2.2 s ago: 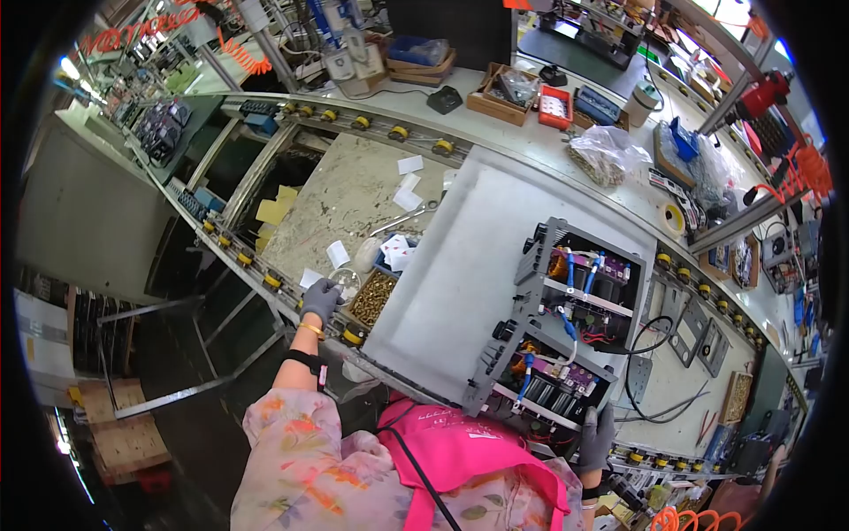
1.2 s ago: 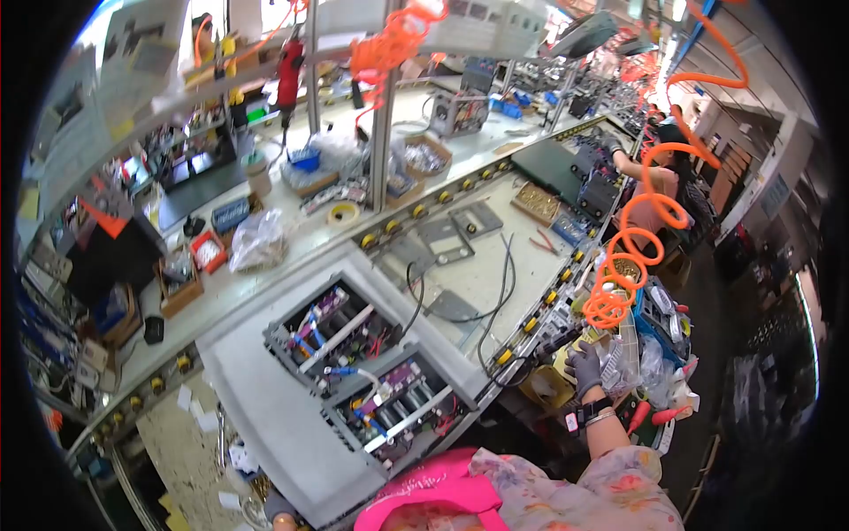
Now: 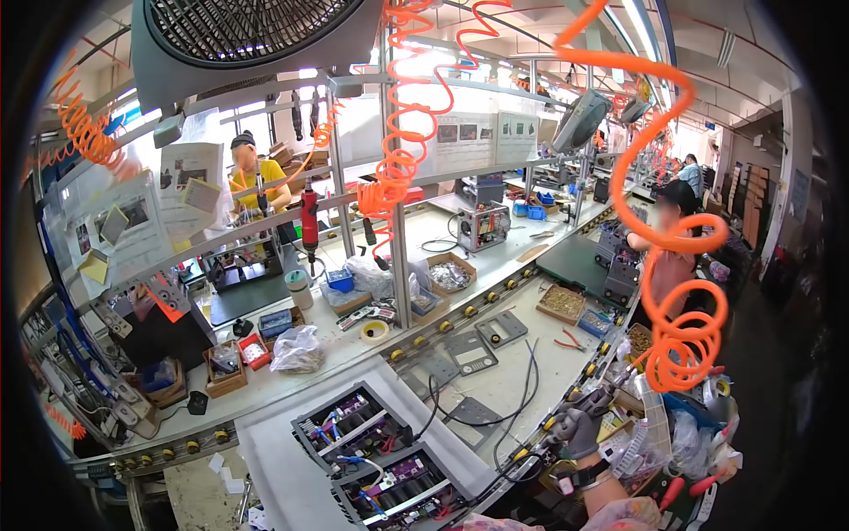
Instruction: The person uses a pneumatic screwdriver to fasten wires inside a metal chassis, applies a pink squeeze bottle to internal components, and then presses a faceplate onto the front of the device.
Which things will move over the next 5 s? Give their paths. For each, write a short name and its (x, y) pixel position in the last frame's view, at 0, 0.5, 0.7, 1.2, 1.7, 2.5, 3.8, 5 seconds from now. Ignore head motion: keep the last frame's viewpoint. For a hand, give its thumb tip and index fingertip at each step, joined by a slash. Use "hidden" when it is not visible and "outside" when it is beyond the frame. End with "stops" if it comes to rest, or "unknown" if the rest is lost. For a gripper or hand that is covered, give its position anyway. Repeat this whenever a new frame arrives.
pneumatic screwdriver: (573, 422) (489, 473) (483, 481) (453, 492) (461, 459) (482, 432) (427, 426) (417, 438)
blue-tipped white wire: (352, 459) (352, 459) (352, 459) (352, 459) (352, 459) (415, 466) (404, 468) (396, 468)
left hand: (269, 530)/(273, 528) (382, 510)/(398, 514) (382, 513)/(398, 516) (377, 504)/(392, 512) (338, 482)/(349, 490) (406, 477)/(398, 477) (403, 477)/(392, 481) (400, 472)/(391, 460)
right hand: (565, 414)/(571, 396) (461, 492)/(448, 454) (452, 499)/(443, 461) (435, 500)/(434, 459) (459, 459)/(460, 421) (468, 434)/(475, 399) (404, 442)/(406, 415) (396, 451)/(396, 424)

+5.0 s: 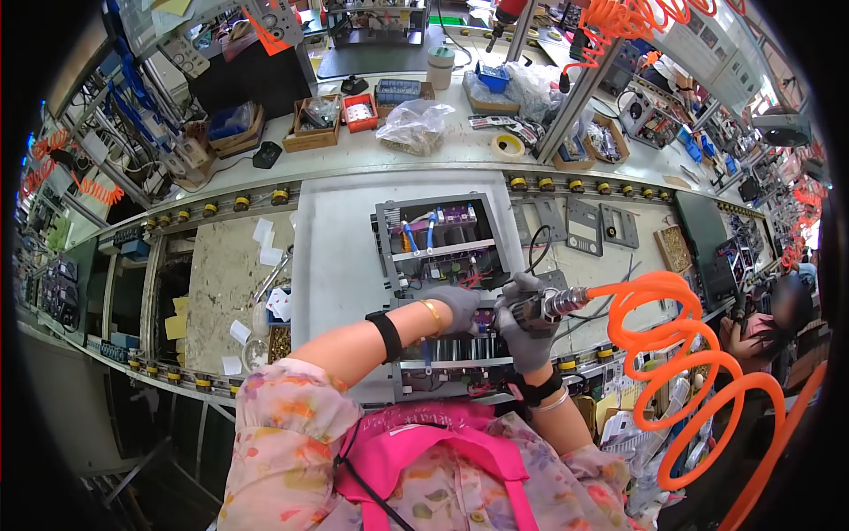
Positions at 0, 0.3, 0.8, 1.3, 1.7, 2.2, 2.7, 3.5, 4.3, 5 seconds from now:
pneumatic screwdriver: (533, 309) (534, 311) (527, 314) (527, 316) (530, 303) (568, 339) (565, 352) (568, 338) (530, 320) (516, 303)
blue-tipped white wire: (478, 323) hidden hidden hidden (459, 322) stops
blue-sleeved wire: (427, 352) (427, 352) (427, 352) (427, 352) (427, 352) hidden hidden (449, 326) (457, 326) (452, 320)
left hand: (477, 329)/(472, 307) (471, 313)/(468, 310) (469, 304)/(464, 304) (440, 309)/(438, 306) (436, 303)/(442, 297) (447, 315)/(459, 331) (449, 311)/(471, 341) (460, 316)/(450, 317) (447, 329)/(447, 323) (451, 311)/(448, 309)
right hand: (501, 311)/(520, 278) (500, 312)/(519, 279) (492, 315)/(506, 291) (493, 319)/(508, 287) (498, 306)/(517, 276) (539, 334)/(564, 288) (539, 347)/(567, 303) (536, 326)/(569, 296) (498, 315)/(519, 284) (478, 306)/(494, 284)

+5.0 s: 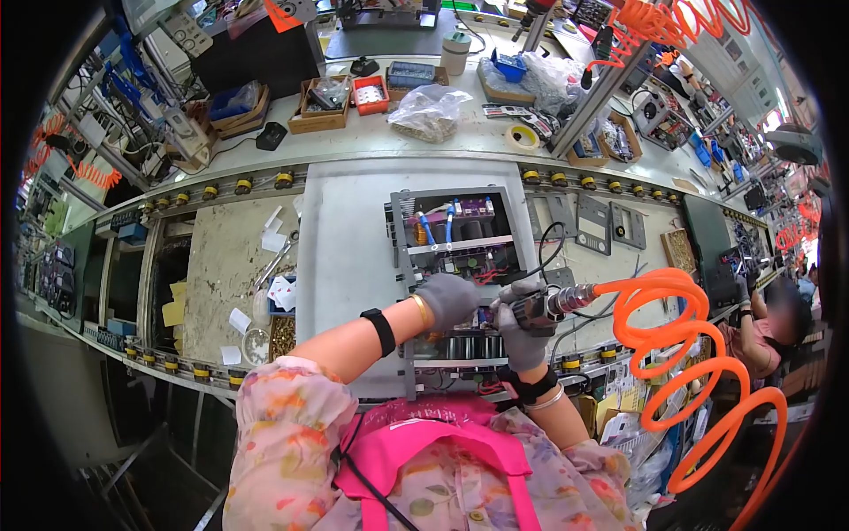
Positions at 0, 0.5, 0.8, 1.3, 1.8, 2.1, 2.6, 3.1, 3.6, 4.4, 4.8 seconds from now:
pneumatic screwdriver: (537, 307) (595, 298) (647, 262) (581, 204) (575, 199) (587, 193) (622, 189) (580, 180) (552, 172) (526, 157) (517, 157)
blue-sleeved wire: (448, 230) (448, 230) (448, 230) hidden hidden hidden (478, 202) (485, 198) (478, 205) (476, 211) (472, 212)
left hand: (466, 309)/(462, 306) (434, 279)/(440, 273) (441, 247)/(453, 255) (432, 208)/(453, 234) (446, 201)/(465, 223) (438, 184)/(452, 198) (480, 206)/(469, 209) (491, 197)/(469, 202) (474, 207)/(465, 204) (465, 195)/(464, 188) (472, 195)/(466, 195)
right hand: (497, 308)/(516, 286) (554, 295)/(574, 253) (615, 254)/(640, 179) (540, 205)/(560, 144) (550, 194)/(567, 151) (572, 187)/(584, 151) (608, 180)/(625, 156) (551, 172)/(574, 147) (521, 174)/(534, 148) (493, 163)/(505, 141) (485, 165)/(493, 146)

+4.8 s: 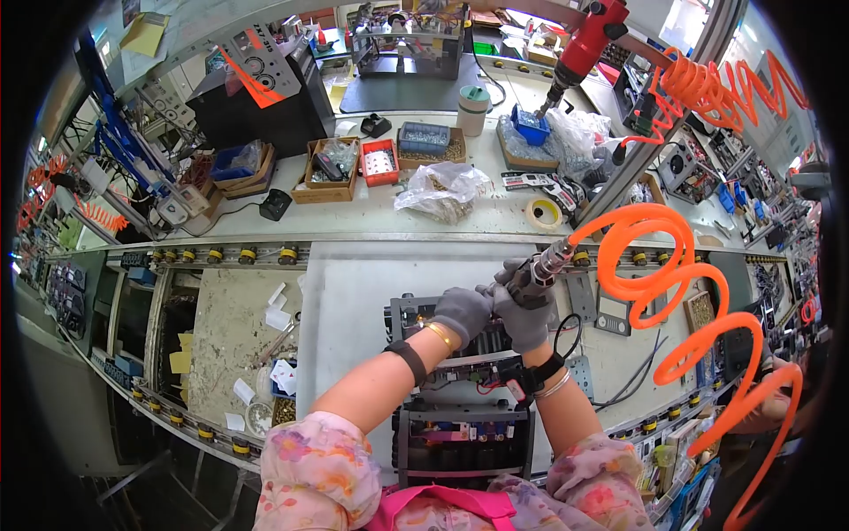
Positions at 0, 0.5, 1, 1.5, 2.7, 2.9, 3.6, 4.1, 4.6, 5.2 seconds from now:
pneumatic screwdriver: (533, 277) (532, 273) (531, 272) (535, 271) (580, 404) (561, 426) (572, 406) (611, 366) (577, 312) (539, 297)
blue-sleeved wire: (428, 346) (428, 346) (428, 346) (428, 346) (428, 346) (428, 346) (428, 346) (433, 349) (472, 325) (472, 320)
left hand: (482, 303)/(475, 300) (462, 311)/(454, 300) (451, 308)/(454, 299) (296, 344)/(296, 334) (294, 409)/(294, 398) (370, 390)/(382, 392) (444, 380)/(456, 394) (423, 347)/(444, 337) (461, 328)/(457, 323) (458, 321)/(464, 309)
right hand: (495, 287)/(506, 264) (498, 285)/(508, 256) (497, 285)/(507, 255) (501, 284)/(515, 258) (548, 397)/(584, 332) (526, 426)/(559, 362) (543, 407)/(574, 349) (601, 360)/(627, 310) (541, 310)/(563, 275) (500, 301)/(517, 271)

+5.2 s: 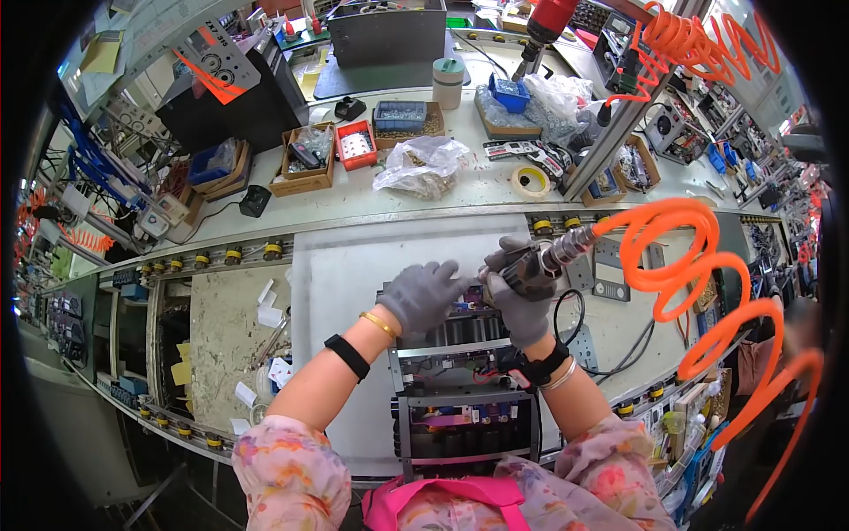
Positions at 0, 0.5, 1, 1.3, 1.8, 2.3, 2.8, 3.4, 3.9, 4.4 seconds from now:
pneumatic screwdriver: (531, 269) (514, 261) (506, 262) (513, 263) (504, 268) (527, 264) (606, 514) outside outside outside
blue-sleeved wire: (463, 299) (459, 298) (446, 297) (448, 294) (448, 293) (434, 306) stops
left hand: (449, 301)/(453, 287) (452, 289)/(450, 279) (432, 302)/(429, 285) (434, 299)/(431, 285) (438, 297)/(434, 281) (341, 342)/(329, 316) (277, 439)/(274, 435) (266, 416)/(257, 412) stops
right hand: (490, 277)/(505, 244) (472, 274)/(482, 247) (466, 277)/(474, 245) (471, 279)/(481, 246) (463, 281)/(473, 249) (479, 285)/(495, 243) (604, 518)/(639, 466) outside outside outside

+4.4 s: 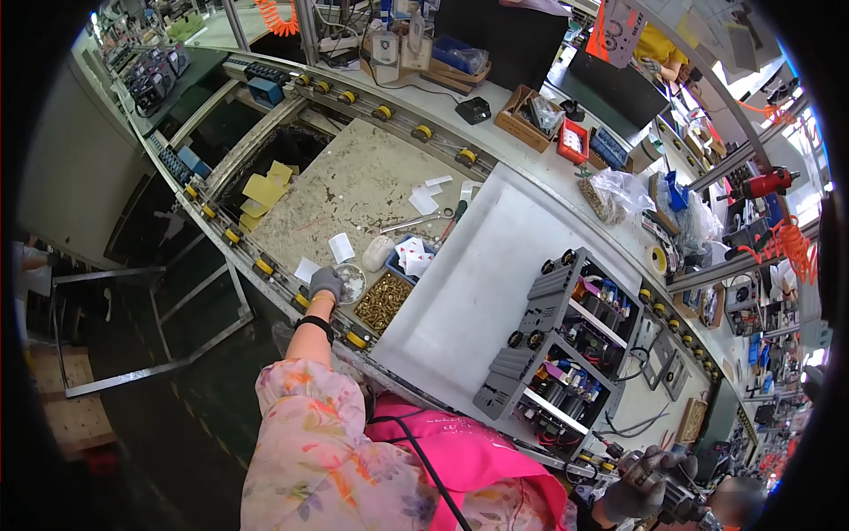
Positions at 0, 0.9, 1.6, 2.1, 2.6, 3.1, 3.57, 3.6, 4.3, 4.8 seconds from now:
pneumatic screwdriver: (670, 489) (638, 459) (632, 455) (633, 440) (607, 418) (595, 402) (593, 399) (594, 398) (644, 396) (674, 349)
left hand: (345, 277)/(338, 278) (526, 402)/(531, 403) (537, 397)/(533, 414) (523, 391)/(514, 385) (526, 396)/(522, 354) (527, 395)/(524, 353) (526, 395)/(520, 353) (524, 395)/(520, 353) (474, 375)/(476, 368) (544, 315)/(549, 322)
right hand: (660, 481)/(687, 456) (625, 463)/(662, 422) (611, 455)/(642, 421) (605, 433)/(637, 404) (573, 412)/(601, 380) (564, 389)/(588, 365) (558, 388)/(583, 360) (559, 387)/(584, 360) (617, 396)/(652, 358) (653, 349)/(683, 306)

